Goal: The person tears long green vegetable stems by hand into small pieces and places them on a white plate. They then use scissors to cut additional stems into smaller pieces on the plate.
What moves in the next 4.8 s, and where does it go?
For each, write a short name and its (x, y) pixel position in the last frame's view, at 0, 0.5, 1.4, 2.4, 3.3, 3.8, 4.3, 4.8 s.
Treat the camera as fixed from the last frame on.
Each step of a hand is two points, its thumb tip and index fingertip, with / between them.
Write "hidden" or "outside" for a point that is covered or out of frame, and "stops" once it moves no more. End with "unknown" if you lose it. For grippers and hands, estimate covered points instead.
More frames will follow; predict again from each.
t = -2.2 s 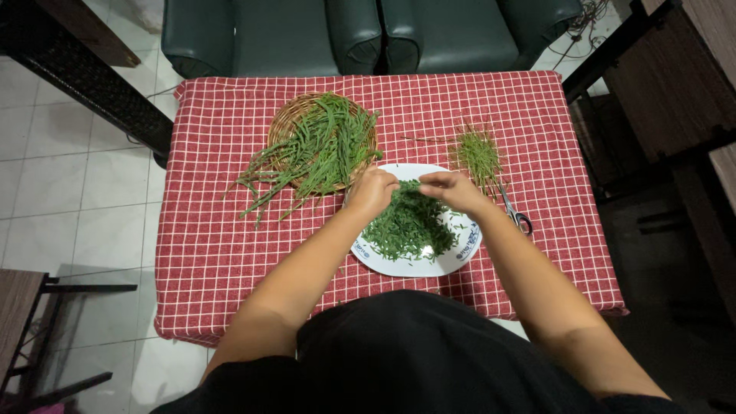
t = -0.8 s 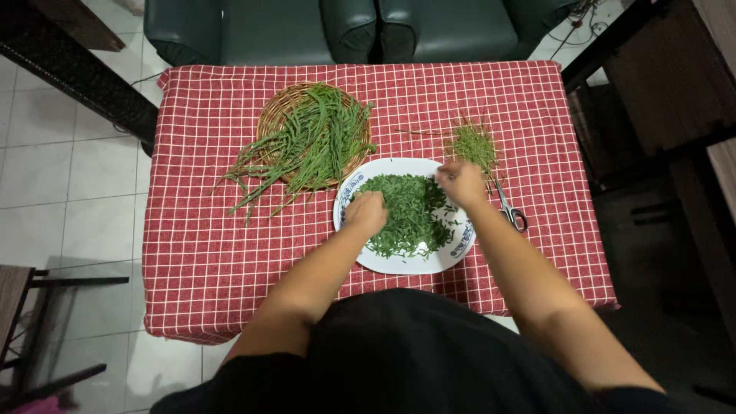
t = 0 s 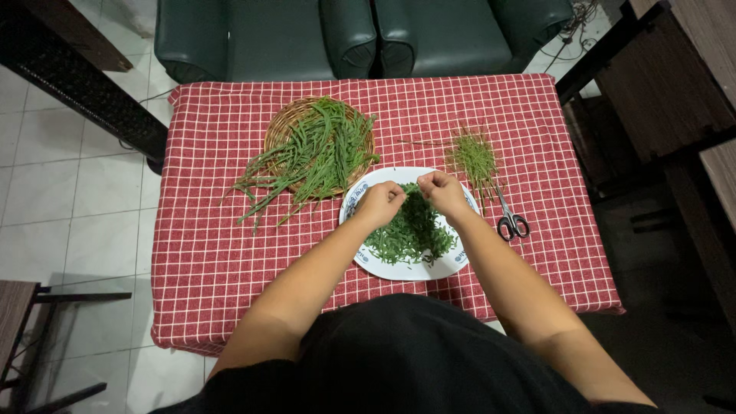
small leafy green sprig: (412, 190) (410, 194) (408, 193) (423, 190) (467, 156) hidden hidden hidden
left hand: (404, 196)/(401, 196) (399, 198)/(398, 198) (401, 200)/(399, 198) (420, 192)/(419, 191) (406, 203)/(400, 205) (409, 195)/(406, 193) stops
right hand: (419, 178)/(420, 186) (419, 196)/(422, 196) (413, 199)/(415, 194) (426, 188)/(430, 196) (461, 162)/(469, 143) (417, 191)/(417, 193) (421, 187)/(423, 193) (412, 195)/(415, 197)

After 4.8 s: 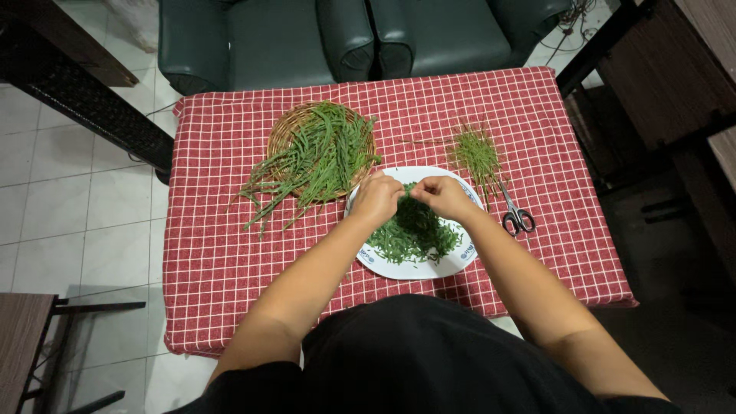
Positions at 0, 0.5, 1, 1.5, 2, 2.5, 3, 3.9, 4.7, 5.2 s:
small leafy green sprig: (407, 191) (404, 192) (411, 190) (474, 159) hidden hidden hidden hidden hidden hidden
thin green stem piece: hidden hidden hidden hidden hidden hidden (438, 194) (464, 160) hidden hidden
left hand: (402, 192)/(400, 193) (401, 192)/(400, 191) (404, 193)/(402, 193) (395, 210)/(397, 207) (400, 202)/(400, 200) (398, 208)/(390, 208) (388, 240)/(387, 222) (426, 173)/(419, 179) (396, 229)/(395, 227) (397, 217)/(395, 202)
right hand: (411, 195)/(414, 197) (409, 196)/(408, 194) (418, 198)/(418, 184) (472, 161)/(476, 160) (447, 188)/(446, 178) (450, 206)/(445, 197) (439, 198)/(440, 196) (462, 164)/(465, 157) (426, 222)/(419, 206) (417, 201)/(417, 202)

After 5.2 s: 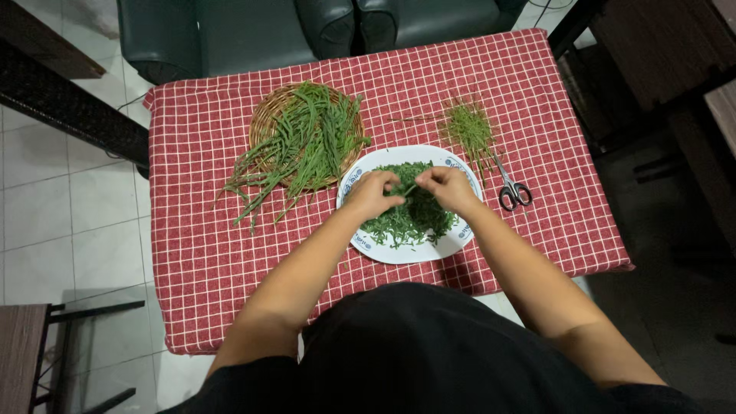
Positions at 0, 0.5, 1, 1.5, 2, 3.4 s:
small leafy green sprig: (411, 189) (408, 167) (408, 165) (412, 165) (431, 163) hidden
left hand: (400, 200)/(397, 184) (399, 175)/(398, 173) (403, 167)/(400, 163) (410, 169)/(409, 160) (392, 168)/(389, 168) (386, 206)/(385, 203)
right hand: (419, 181)/(419, 182) (421, 167)/(419, 169) (419, 166)/(416, 163) (416, 164)/(417, 171) (432, 163)/(432, 168) (437, 160)/(442, 148)

